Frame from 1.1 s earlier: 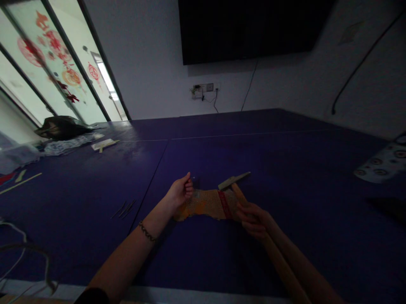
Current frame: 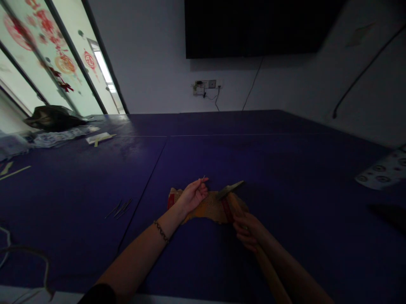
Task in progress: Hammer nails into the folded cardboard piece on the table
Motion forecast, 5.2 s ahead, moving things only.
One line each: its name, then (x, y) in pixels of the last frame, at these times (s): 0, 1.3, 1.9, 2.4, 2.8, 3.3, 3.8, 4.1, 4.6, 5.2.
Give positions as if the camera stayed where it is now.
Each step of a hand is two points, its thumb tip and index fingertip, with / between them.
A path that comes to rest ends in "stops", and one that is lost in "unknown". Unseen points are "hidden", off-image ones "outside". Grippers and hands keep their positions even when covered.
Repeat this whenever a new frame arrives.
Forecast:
small metal nail: (207, 178) (219, 200) stops
left hand: (201, 180)/(206, 180) (217, 205)/(219, 204) stops
right hand: (229, 214)/(237, 223) (232, 215)/(240, 223) (231, 217)/(238, 223) (243, 219)/(238, 222) (237, 221)/(234, 223) (239, 221)/(233, 225) (238, 222)/(233, 224) (235, 224)/(232, 227) (235, 223)/(231, 226) (237, 222)/(231, 225)

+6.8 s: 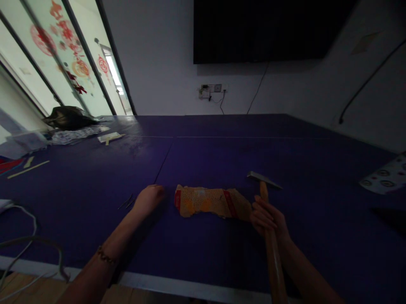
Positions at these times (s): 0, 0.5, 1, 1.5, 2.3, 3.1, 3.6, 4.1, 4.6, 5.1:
hammer with wooden handle: (266, 211) (266, 210) (264, 210) (264, 210) (262, 212) (246, 216) (247, 213) (233, 214) (234, 218) (233, 218)
small metal nail: hidden (140, 198) (139, 201) (148, 203) (215, 194) (217, 198) (218, 199) stops
left hand: (162, 196)/(164, 196) (136, 202)/(138, 203) (136, 206)/(137, 208) (149, 212)/(149, 214) (218, 193)/(217, 192) (217, 198)/(218, 201) stops
right hand: (257, 199)/(268, 211) (256, 200)/(267, 211) (254, 200)/(265, 212) (255, 202)/(263, 210) (252, 203)/(256, 204) (238, 209)/(247, 220) (241, 208)/(244, 216) (227, 218)/(228, 222) (227, 220)/(227, 227) (231, 218)/(226, 221)

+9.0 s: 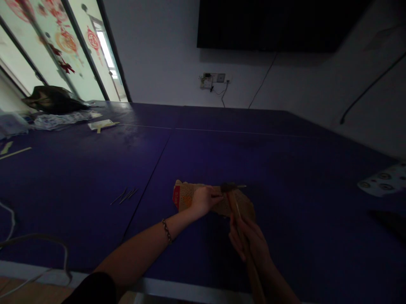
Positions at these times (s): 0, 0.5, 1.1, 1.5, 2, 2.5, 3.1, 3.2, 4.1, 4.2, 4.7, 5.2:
hammer with wooden handle: (237, 216) (254, 216) (266, 218) (264, 217) (264, 218) (263, 217) (262, 218) (260, 218) (251, 220) (251, 220) (247, 221) (246, 221)
small metal nail: hidden hidden hidden (133, 193) (136, 194) (130, 192) (138, 196) (140, 195) (213, 188) (213, 189) (213, 193) (215, 195)
left hand: (222, 197)/(221, 198) (220, 203)/(219, 191) (148, 192)/(150, 191) (130, 195)/(132, 196) (133, 197)/(132, 201) (129, 191)/(129, 192) (135, 191)/(133, 195) (135, 189)/(134, 193) (215, 191)/(216, 192) (215, 192)/(216, 192) (215, 195)/(217, 196) (216, 198)/(216, 200)
right hand: (236, 218)/(229, 220) (259, 208)/(251, 220) (261, 211)/(267, 221) (258, 211)/(265, 221) (258, 211)/(263, 221) (256, 212)/(266, 225) (255, 213)/(262, 223) (254, 212)/(262, 224) (243, 211)/(251, 224) (241, 211)/(251, 224) (237, 211)/(246, 224) (237, 212)/(246, 224)

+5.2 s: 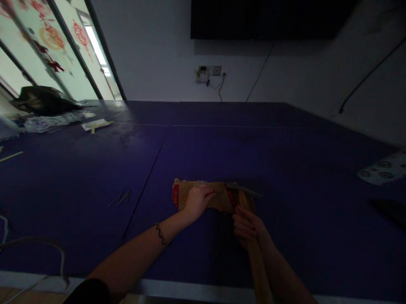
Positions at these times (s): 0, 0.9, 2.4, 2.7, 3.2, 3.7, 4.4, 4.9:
hammer with wooden handle: (247, 217) (246, 217) (222, 211) (221, 211) (224, 213) (245, 207) (238, 212) (237, 214)
right hand: (237, 208)/(247, 220) (237, 208)/(246, 221) (214, 216)/(216, 227) (213, 217)/(215, 225) (215, 217)/(216, 223) (245, 205)/(236, 212) (237, 213)/(230, 217) (236, 215)/(229, 221)

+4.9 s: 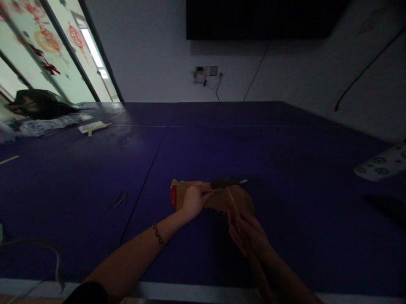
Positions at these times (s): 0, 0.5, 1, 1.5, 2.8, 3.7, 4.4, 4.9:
hammer with wooden handle: (235, 214) (231, 213) (233, 213) (231, 213) (247, 209) (266, 208) stops
small metal nail: hidden hidden hidden hidden hidden (124, 198) (126, 199) (158, 187)
left hand: (213, 194)/(213, 194) (213, 194)/(212, 195) (212, 194)/(211, 195) (212, 194)/(212, 195) (213, 195)/(215, 194) (179, 193)/(180, 182) (125, 203)/(123, 208) (159, 193)/(158, 190)
right hand: (234, 215)/(227, 220) (230, 216)/(226, 222) (231, 217)/(226, 222) (230, 215)/(226, 222) (249, 212)/(236, 217) (261, 197)/(271, 209) (260, 199)/(270, 209) (257, 200)/(267, 209)

